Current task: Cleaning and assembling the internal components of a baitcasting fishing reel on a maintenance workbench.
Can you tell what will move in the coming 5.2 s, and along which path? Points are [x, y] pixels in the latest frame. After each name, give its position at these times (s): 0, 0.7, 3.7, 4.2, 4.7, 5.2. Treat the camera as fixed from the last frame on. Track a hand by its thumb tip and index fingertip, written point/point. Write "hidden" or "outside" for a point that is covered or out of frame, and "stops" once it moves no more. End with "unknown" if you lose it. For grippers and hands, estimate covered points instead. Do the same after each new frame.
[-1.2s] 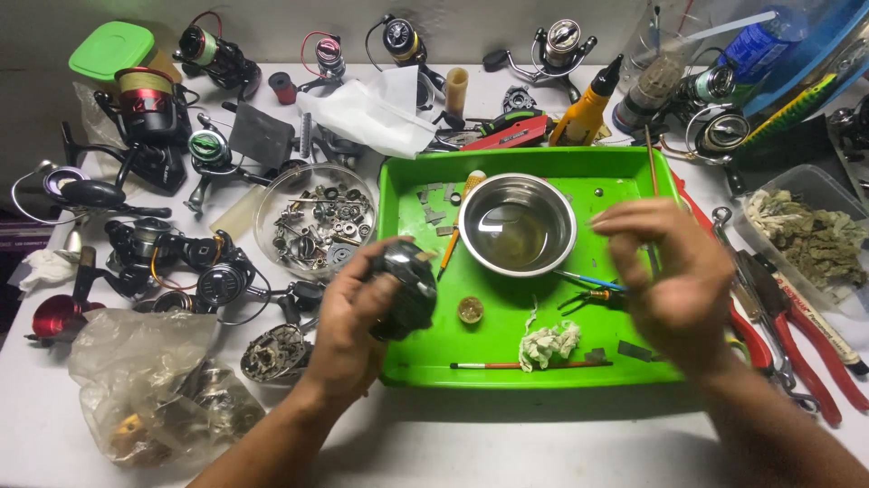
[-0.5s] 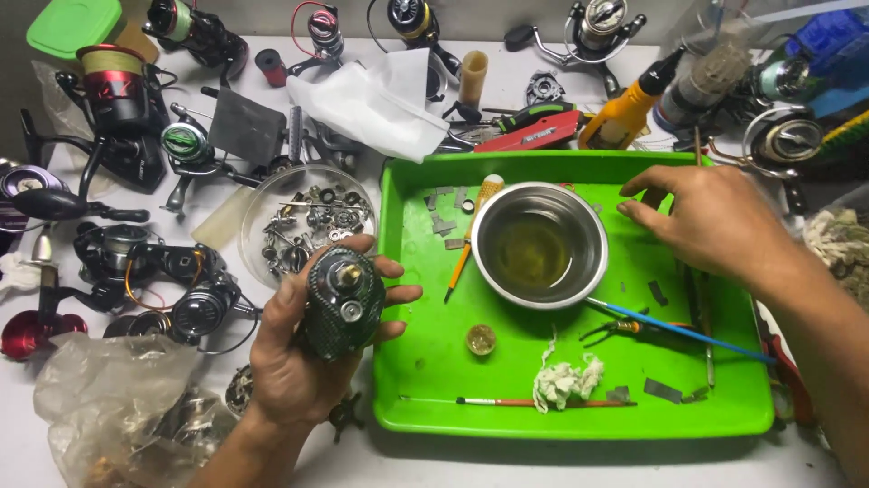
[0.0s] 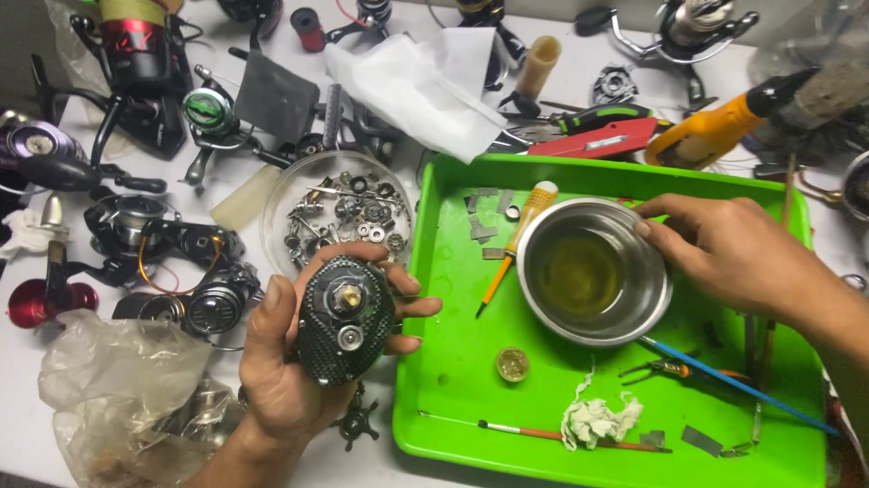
black carbon-pattern baitcasting reel: [344, 320] [351, 311] [387, 324] [382, 326] [407, 344] outside
stainless steel bowl: [593, 272] [626, 273] [631, 298] stops
left hand: [277, 287]/[378, 257] [281, 262]/[382, 253] [306, 278]/[418, 277] [310, 272]/[428, 278] [335, 376]/[441, 287] outside/[542, 473]
right hand: [644, 230]/[634, 223] [685, 238]/[679, 229] unknown

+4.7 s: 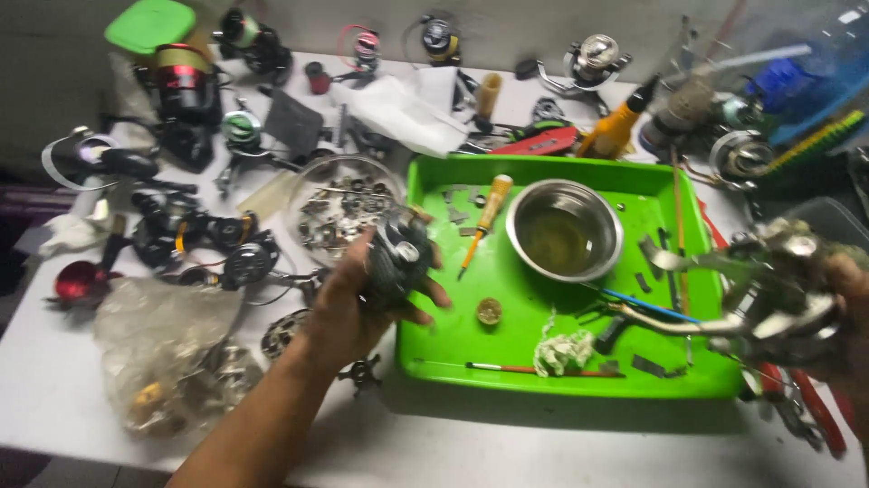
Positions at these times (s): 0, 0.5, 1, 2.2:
black carbon-pattern baitcasting reel: [398, 258] [457, 368] [423, 363] [435, 277]
silver fishing reel: hidden [352, 67] [247, 103] [288, 139]
left hand: [350, 261]/[420, 229] [440, 414]/[502, 339] [385, 404]/[478, 330] [417, 266]/[462, 253]

